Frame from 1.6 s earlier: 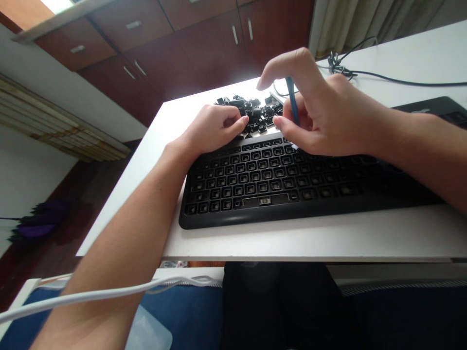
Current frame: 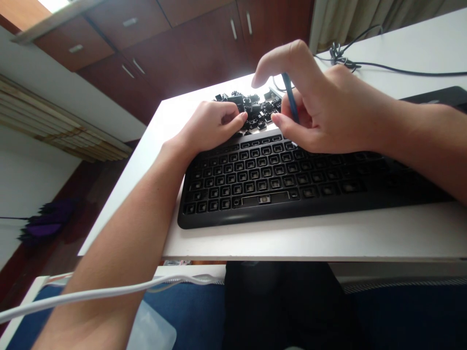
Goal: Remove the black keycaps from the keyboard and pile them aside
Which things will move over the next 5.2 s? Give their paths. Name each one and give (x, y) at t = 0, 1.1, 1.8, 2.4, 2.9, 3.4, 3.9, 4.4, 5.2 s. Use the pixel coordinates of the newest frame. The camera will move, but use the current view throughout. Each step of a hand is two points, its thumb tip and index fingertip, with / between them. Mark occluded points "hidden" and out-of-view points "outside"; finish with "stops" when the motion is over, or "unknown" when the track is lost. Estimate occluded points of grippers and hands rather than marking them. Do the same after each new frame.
right hand: (271, 124)/(256, 80) (274, 122)/(256, 80) (270, 125)/(260, 92) (272, 123)/(261, 96) (281, 122)/(257, 91) (276, 123)/(262, 102) (274, 126)/(254, 86) (279, 121)/(260, 95) (282, 123)/(257, 84)

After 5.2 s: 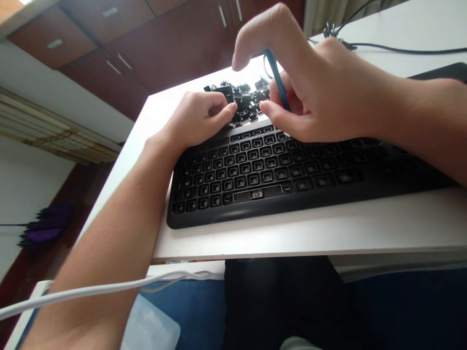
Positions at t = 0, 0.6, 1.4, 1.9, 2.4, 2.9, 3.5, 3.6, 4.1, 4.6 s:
small blue brush: (278, 80) (278, 80) (279, 81) (279, 81) (279, 82) (279, 76) (288, 73) (287, 69) (299, 37) (303, 16)
left hand: (242, 110)/(225, 124) (241, 110)/(226, 124) (236, 108)/(224, 124) stops
right hand: (271, 110)/(241, 67) (271, 108)/(244, 76) (263, 113)/(241, 82) (267, 113)/(251, 91) (268, 114)/(238, 74) (266, 104)/(236, 66) (270, 99)/(245, 63) (271, 96)/(246, 62) (276, 80)/(258, 31) (276, 78)/(269, 17)

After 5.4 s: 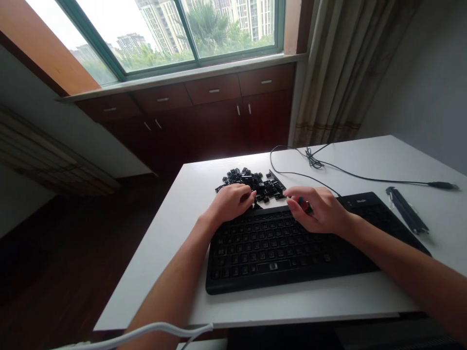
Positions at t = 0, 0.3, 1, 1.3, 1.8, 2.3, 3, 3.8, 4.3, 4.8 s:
small blue brush: (301, 202) (310, 204) (299, 223) (302, 223) (297, 218) (301, 179) (305, 182) stops
left hand: (256, 193)/(244, 203) (255, 193)/(244, 202) (255, 194)/(244, 202) (255, 194)/(244, 203) (251, 190)/(242, 201) (218, 174)/(214, 189) (198, 269)/(185, 292) (219, 254)/(203, 269) unknown
right hand: (290, 206)/(285, 196) (294, 202)/(292, 193) (295, 208)/(284, 202) (292, 206)/(281, 201) (292, 200)/(278, 192) (301, 175)/(306, 161) (361, 233)/(359, 221) (364, 266)/(363, 254) (374, 275)/(386, 276) (348, 269)/(370, 275)

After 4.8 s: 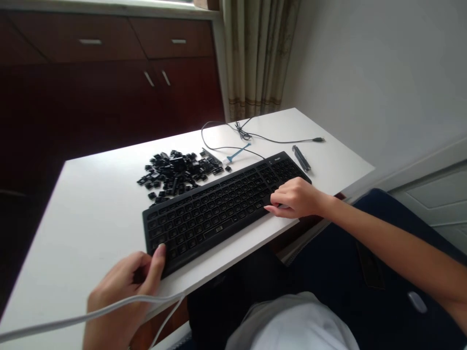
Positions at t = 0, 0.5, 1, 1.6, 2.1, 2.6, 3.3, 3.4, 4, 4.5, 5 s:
long black spacebar keycap: (212, 157) (212, 157) (212, 157) (212, 157) (212, 157) (212, 157) (212, 157) (209, 159) (207, 150) (193, 199) (206, 212)
left hand: (163, 256)/(146, 278) (161, 257)/(146, 284) (154, 257)/(145, 283) (141, 256)/(140, 281) (124, 252)/(129, 260) (121, 177)/(128, 180) (142, 190)/(145, 190) (144, 190)/(147, 190) (159, 193)/(160, 195) (193, 210)/(186, 191) (204, 217)/(205, 212)
right hand: (268, 209)/(281, 207) (254, 194)/(251, 189) (255, 195)/(253, 189) (253, 206)/(248, 191) (251, 209)/(247, 192) (236, 196)/(234, 180) (209, 156)/(212, 149) (209, 157)/(211, 151) (208, 156)/(211, 149) (220, 194)/(208, 199) (225, 212)/(213, 215)

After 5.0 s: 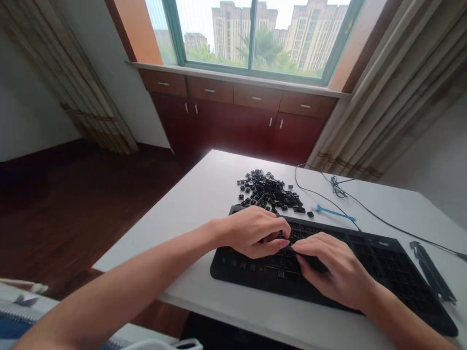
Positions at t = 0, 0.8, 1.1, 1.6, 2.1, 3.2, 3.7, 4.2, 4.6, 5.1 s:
black tool in plastic sleeve: (433, 271) (433, 271) (433, 271) (433, 271) (433, 271) (433, 271) (433, 271) (419, 241) (324, 206) (347, 210)
long black spacebar keycap: (289, 243) (279, 272) (278, 272) (279, 268) (279, 279) hidden (281, 272) stops
left hand: (285, 246)/(286, 241) (283, 265)/(271, 256) (283, 267)/(270, 257) (284, 260)/(268, 254) (282, 270)/(261, 255) (282, 216)/(267, 222) (281, 218)/(265, 225) stops
right hand: (304, 258)/(295, 253) (296, 277)/(286, 273) (296, 282)/(287, 281) (297, 279)/(287, 278) (296, 287)/(290, 283) (265, 276)/(281, 279) (400, 233)/(414, 243) (411, 229)/(416, 235) (327, 198)/(311, 189) (325, 208)/(319, 196)

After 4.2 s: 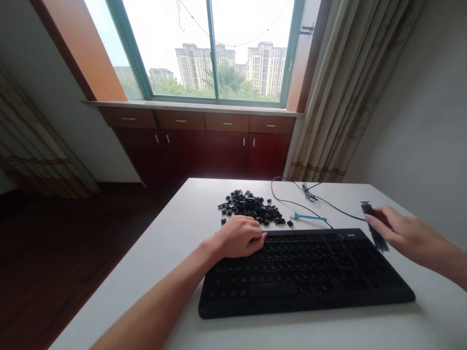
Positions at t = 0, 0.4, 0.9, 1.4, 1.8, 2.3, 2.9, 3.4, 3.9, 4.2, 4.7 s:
black tool in plastic sleeve: (374, 227) (296, 215) (314, 214) (294, 246) (295, 246) (288, 245) stops
right hand: (367, 218)/(372, 222) (297, 207)/(284, 202) (298, 217)/(292, 207) (284, 246)/(272, 237) (284, 244)/(275, 238) (271, 240)/(271, 239) stops

